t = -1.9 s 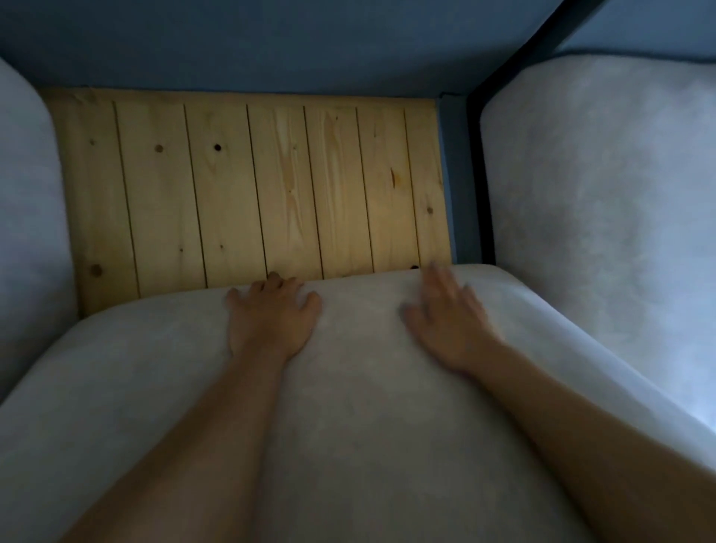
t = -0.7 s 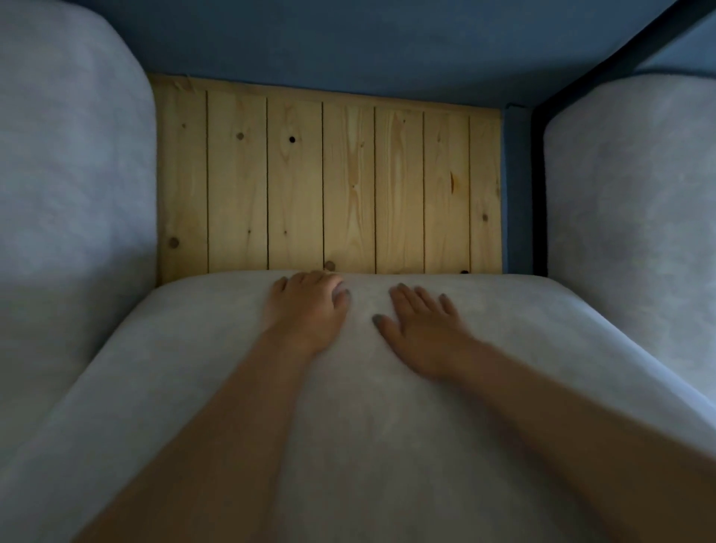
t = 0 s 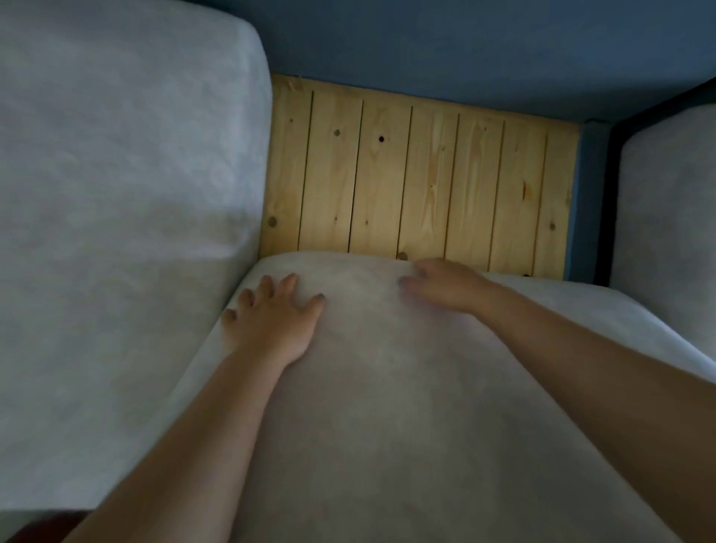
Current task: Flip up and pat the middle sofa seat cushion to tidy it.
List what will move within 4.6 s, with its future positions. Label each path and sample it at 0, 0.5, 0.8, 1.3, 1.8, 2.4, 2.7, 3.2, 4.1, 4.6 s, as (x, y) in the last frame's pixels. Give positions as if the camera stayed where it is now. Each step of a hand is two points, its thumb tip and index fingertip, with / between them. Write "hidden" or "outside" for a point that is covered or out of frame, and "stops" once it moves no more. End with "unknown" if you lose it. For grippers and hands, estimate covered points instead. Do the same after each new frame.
light grey sofa seat cushion: (392, 409) (373, 415) (365, 418) (352, 427) (346, 446) (376, 512) (381, 521) (407, 531) outside outside
left hand: (320, 291)/(292, 266) (291, 307)/(265, 284) (284, 317)/(248, 295) (275, 347)/(235, 315) (250, 378)/(214, 343) (248, 381)/(210, 356) (242, 385)/(221, 359) (278, 368)/(235, 352) (294, 366)/(244, 348) (294, 360)/(243, 342)
right hand: (402, 267)/(417, 260) (345, 283)/(365, 263) (310, 275)/(332, 254) (261, 291)/(269, 265) (232, 289)/(241, 266) (216, 334)/(205, 327) (241, 342)/(233, 320) (316, 323)/(323, 287) (404, 370)/(416, 316) (472, 319)/(481, 274)

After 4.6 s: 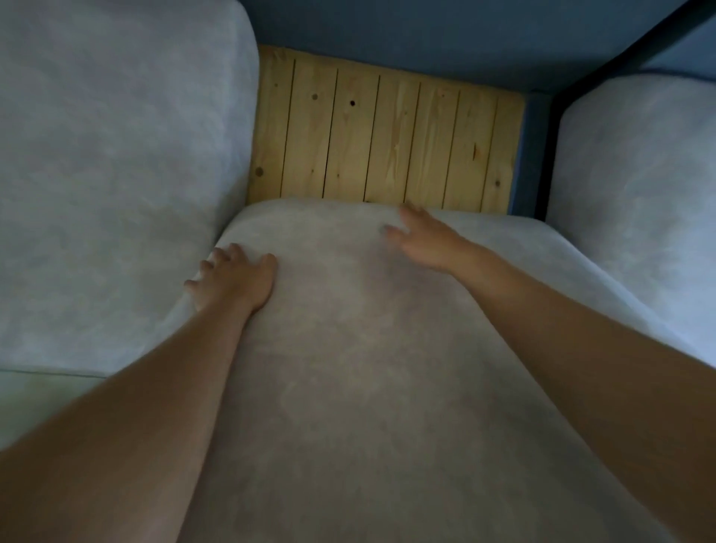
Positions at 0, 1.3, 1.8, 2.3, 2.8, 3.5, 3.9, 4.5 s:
light grey sofa seat cushion: (375, 381) (387, 363) (389, 370) (395, 368) (388, 368) (405, 393) (396, 406) (380, 396)
left hand: (264, 254)/(229, 246) (267, 252)/(232, 247) (267, 251)/(232, 248) (267, 251)/(233, 247) (266, 252)/(231, 248) (262, 248)/(233, 245) (242, 264)/(212, 256) (240, 282)/(220, 262)
right hand: (386, 222)/(402, 198) (448, 266)/(465, 244) (487, 270)/(505, 248) (530, 241)/(558, 223) (555, 244)/(589, 236) (571, 292)/(607, 289) (572, 266)/(600, 256) (513, 251)/(547, 229)

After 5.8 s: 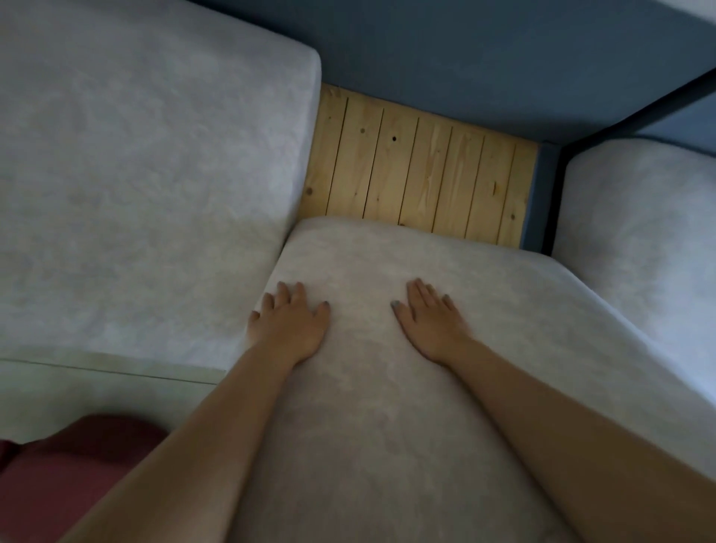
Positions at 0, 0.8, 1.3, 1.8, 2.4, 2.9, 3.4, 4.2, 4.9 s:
light grey sofa seat cushion: (408, 386) (401, 381) (393, 378) (393, 385) (408, 402) (437, 412) (452, 410) (473, 406) (487, 409)
left hand: (324, 298)/(297, 277) (309, 310)/(278, 290) (301, 319)/(271, 295) (286, 338)/(258, 327) (263, 352)/(252, 360) (297, 342)/(263, 344) (324, 320)/(271, 319) (329, 315)/(273, 316) (328, 314)/(272, 315)
right hand: (397, 300)/(412, 277) (356, 249)/(370, 230) (310, 267)/(321, 242) (272, 297)/(271, 283) (280, 318)/(266, 312) (347, 325)/(342, 288) (423, 277)/(419, 247) (470, 334)/(464, 303) (547, 309)/(556, 274)

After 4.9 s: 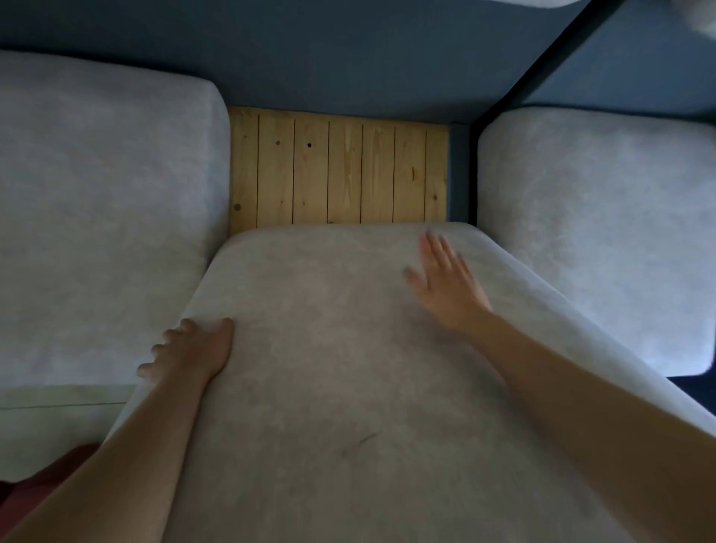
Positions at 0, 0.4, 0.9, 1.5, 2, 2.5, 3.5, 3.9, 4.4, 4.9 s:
light grey sofa seat cushion: (369, 375) (366, 380) (369, 378) (367, 383) (364, 378) (369, 380) (373, 390) (360, 388) (353, 397) (352, 390)
left hand: (224, 316)/(181, 326) (226, 315)/(181, 325) (225, 316)/(181, 327) (225, 318)/(181, 328) (223, 317)/(180, 326) (221, 312)/(180, 319) (213, 333)/(188, 321) (211, 333)/(185, 320) (207, 335)/(183, 323) (204, 332)/(181, 321)
right hand: (403, 281)/(417, 249) (434, 314)/(448, 291) (462, 287)/(488, 270) (483, 301)/(501, 282) (514, 277)/(536, 261) (527, 297)/(552, 291) (492, 333)/(511, 308) (451, 330)/(468, 309) (408, 330)/(426, 301) (381, 315)/(401, 288)

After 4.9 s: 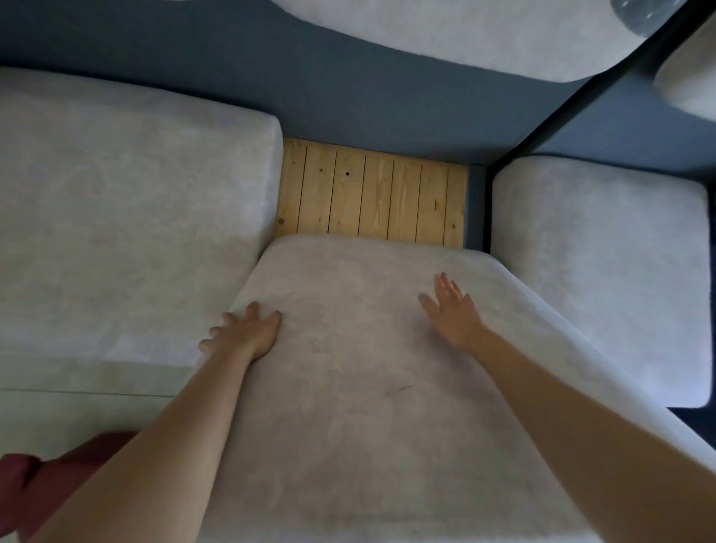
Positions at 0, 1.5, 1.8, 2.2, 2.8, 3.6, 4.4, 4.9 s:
light grey sofa seat cushion: (392, 369) (359, 368) (346, 367) (343, 368) (325, 387) (312, 387) (329, 408) (354, 424)
left hand: (274, 310)/(251, 302) (261, 317)/(245, 307) (254, 324)/(235, 311) (247, 328)/(227, 318) (232, 341)/(216, 330) (215, 374)/(210, 344) (221, 500)/(230, 407) (267, 536)/(264, 420)
right hand: (420, 307)/(434, 289) (316, 274)/(329, 276) (293, 289)/(310, 276) (268, 305)/(280, 278) (228, 306)/(236, 281) (202, 303)/(195, 296) (224, 350)/(223, 334) (269, 341)/(264, 319)

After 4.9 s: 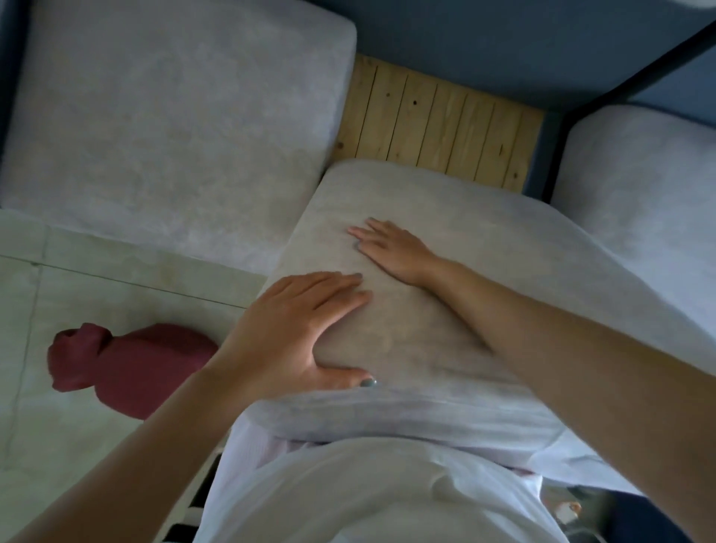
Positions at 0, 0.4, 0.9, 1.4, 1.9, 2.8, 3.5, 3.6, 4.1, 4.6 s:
light grey sofa seat cushion: (436, 313) (458, 320) (470, 319) (482, 314) (505, 320) (514, 314) (525, 304) (529, 303) (526, 294) (531, 291)
left hand: (373, 374)/(364, 291) (429, 389)/(420, 289) (454, 391)/(436, 293) (481, 374)/(466, 292) (565, 387)/(522, 311) (597, 388)/(562, 312) (646, 388)/(603, 302) (655, 396)/(625, 300) (671, 387)/(648, 295) (675, 387)/(654, 294)
right hand: (355, 237)/(347, 219) (398, 237)/(402, 223) (437, 241)/(442, 228) (484, 221)/(483, 219) (505, 265)/(504, 252) (574, 276)/(571, 262) (638, 251)/(643, 243) (633, 270)/(636, 259) (677, 257)/(673, 260) (697, 304)/(692, 304)

